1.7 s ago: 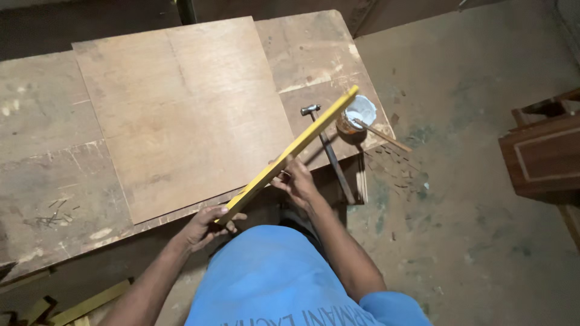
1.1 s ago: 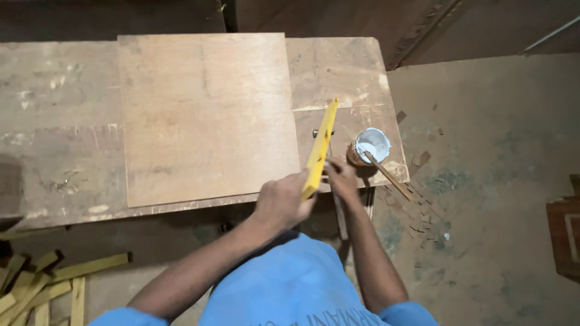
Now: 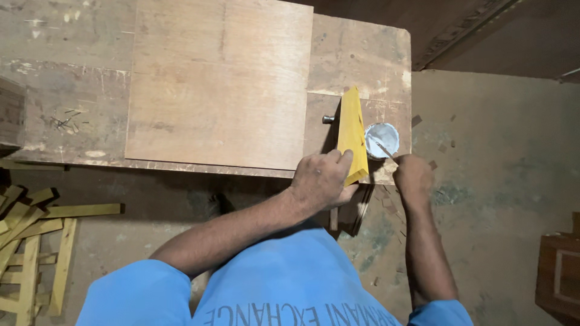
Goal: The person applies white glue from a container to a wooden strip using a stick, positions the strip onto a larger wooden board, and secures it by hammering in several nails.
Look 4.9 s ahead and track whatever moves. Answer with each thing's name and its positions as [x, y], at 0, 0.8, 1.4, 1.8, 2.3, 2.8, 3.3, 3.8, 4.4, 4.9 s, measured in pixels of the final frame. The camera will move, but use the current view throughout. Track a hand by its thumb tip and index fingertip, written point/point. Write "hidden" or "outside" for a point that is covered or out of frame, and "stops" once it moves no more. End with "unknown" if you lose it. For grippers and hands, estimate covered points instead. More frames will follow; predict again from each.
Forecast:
yellow wooden strip: [352, 136] [360, 136] [322, 122] [320, 126] [290, 130] [250, 144] [247, 149] [245, 149] [240, 149] [237, 150]
wooden glue stick: [391, 157] [394, 161] [387, 174] [382, 172] [346, 151] [312, 157] [299, 153] [309, 150] [333, 147] [342, 143]
left hand: [353, 184]/[344, 162] [356, 164]/[363, 153] [299, 152]/[300, 131] [289, 159]/[288, 138] [245, 159]/[242, 147] [187, 172]/[182, 163] [179, 178]/[176, 169] [174, 177]/[172, 169] [169, 175]/[167, 168] [168, 176]/[165, 167]
right hand: [401, 170]/[394, 160] [404, 174]/[400, 168] [390, 196]/[393, 189] [378, 192]/[379, 185] [351, 181]/[348, 171] [325, 185]/[321, 177] [316, 181]/[315, 171] [321, 181]/[320, 169] [340, 172]/[342, 160] [342, 167]/[345, 158]

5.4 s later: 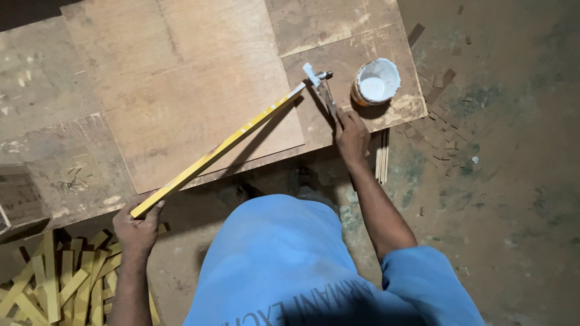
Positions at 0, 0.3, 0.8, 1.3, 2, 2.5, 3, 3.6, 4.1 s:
yellow wooden strip: [220, 149] [221, 149] [224, 150] [226, 151] [235, 148] [240, 144] [249, 114] stops
wooden glue stick: [327, 100] [326, 110] [328, 93] [306, 130] [285, 142] [264, 153] [283, 118] [311, 102] [265, 139]
left hand: [160, 202]/[154, 195] [162, 204]/[156, 197] [166, 204]/[161, 198] [170, 204]/[164, 196] [182, 200]/[176, 193] [192, 196]/[186, 189] [209, 163]/[204, 156] [210, 156]/[203, 149] [206, 154]/[201, 148]
right hand: [336, 123]/[337, 111] [334, 131]/[335, 119] [331, 114]/[335, 102] [326, 151]/[322, 138] [299, 162]/[296, 151] [289, 170]/[280, 158] [297, 145]/[296, 130] [321, 122]/[318, 108] [285, 160]/[278, 145]

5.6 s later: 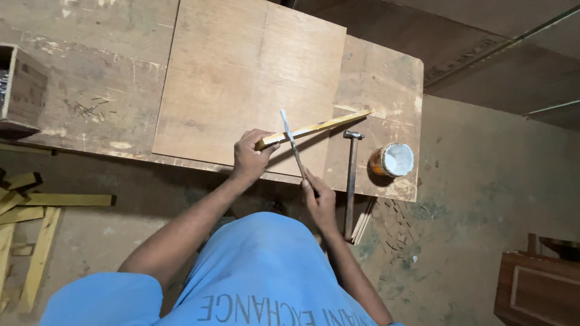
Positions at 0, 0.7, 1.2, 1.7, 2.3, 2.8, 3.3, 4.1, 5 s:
yellow wooden strip: [314, 129] [306, 132] [307, 131] [312, 139] [322, 141] [338, 133] [318, 134] [333, 131] [261, 150]
wooden glue stick: [296, 154] [310, 137] [330, 125] [325, 150] [344, 145] [355, 143] [436, 179] stops
left hand: [277, 145]/[274, 137] [278, 145]/[270, 137] [276, 141]/[270, 133] [287, 160]/[289, 145] [285, 162]/[286, 150] [288, 159]/[284, 149] [268, 166]/[261, 160] [290, 167]/[285, 158] [184, 169]/[182, 159]
right hand: [302, 185]/[301, 169] [334, 164]/[325, 145] [350, 142]/[339, 139] [316, 157]/[314, 154] [340, 146]/[337, 145] [352, 164]/[347, 162] [432, 180]/[431, 177] [336, 152]/[334, 124] [326, 160]/[341, 148]

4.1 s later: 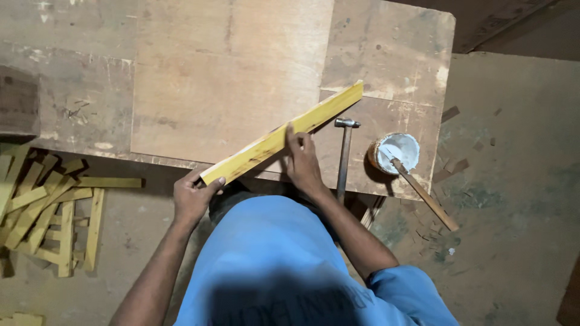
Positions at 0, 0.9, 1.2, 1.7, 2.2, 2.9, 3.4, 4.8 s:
yellow wooden strip: [283, 136] [223, 151] [219, 157] [218, 169] [223, 170] [219, 173] [224, 167] hidden
left hand: [223, 179]/[220, 169] [144, 171]/[143, 161] [142, 162]/[143, 156] [150, 163]/[144, 149] [143, 135]/[141, 129] [129, 115]/[131, 121] [140, 120]/[142, 122] [128, 154]/[124, 135]
right hand: [293, 158]/[284, 128] [291, 163]/[309, 150] [299, 159]/[315, 150] [298, 185]/[307, 177] [298, 187]/[304, 178] [297, 193]/[302, 182] [304, 181]/[310, 171] [301, 179]/[315, 158]

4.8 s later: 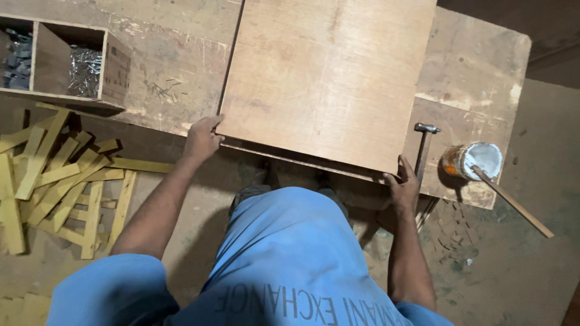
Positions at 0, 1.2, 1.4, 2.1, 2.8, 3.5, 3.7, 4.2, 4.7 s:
square plywood board: [326, 63] [324, 69] [325, 70] [369, 13] [330, 65] [332, 66] [330, 68] stops
left hand: [221, 137]/[221, 118] [226, 130]/[218, 118] [218, 115]/[217, 121] outside [220, 115]/[220, 120] [234, 152]/[227, 107] [233, 143]/[226, 110] [231, 145]/[226, 116] [235, 145]/[230, 116]
right hand: [386, 177]/[402, 158] [380, 179]/[395, 161] [380, 182]/[399, 165] [387, 180]/[397, 169] [389, 178]/[402, 169] [390, 179]/[404, 166] [395, 180]/[402, 167] [393, 180]/[400, 170] [401, 184]/[401, 173]

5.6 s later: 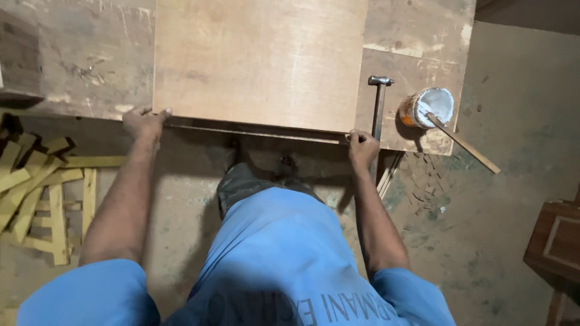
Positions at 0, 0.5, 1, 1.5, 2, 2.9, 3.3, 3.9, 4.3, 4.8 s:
small bunch of nails: hidden hidden hidden hidden hidden [88, 84] [104, 78] [82, 60] [256, 71] [276, 77]
left hand: [169, 112]/[157, 110] [175, 116]/[155, 89] [171, 116]/[149, 91] [160, 114]/[162, 101] [154, 114]/[158, 101] [99, 85]/[78, 81] [106, 81]/[101, 87] [85, 63]/[79, 60] [255, 73]/[255, 70] [274, 76]/[274, 73]
right hand: [354, 131]/[354, 133] [352, 130]/[351, 135] [351, 131]/[351, 134] [352, 131]/[352, 134] [349, 130]/[349, 132] [295, 154]/[292, 141] [299, 170]/[299, 163] [320, 168]/[321, 156] [348, 144]/[350, 137] [357, 159]/[363, 154]

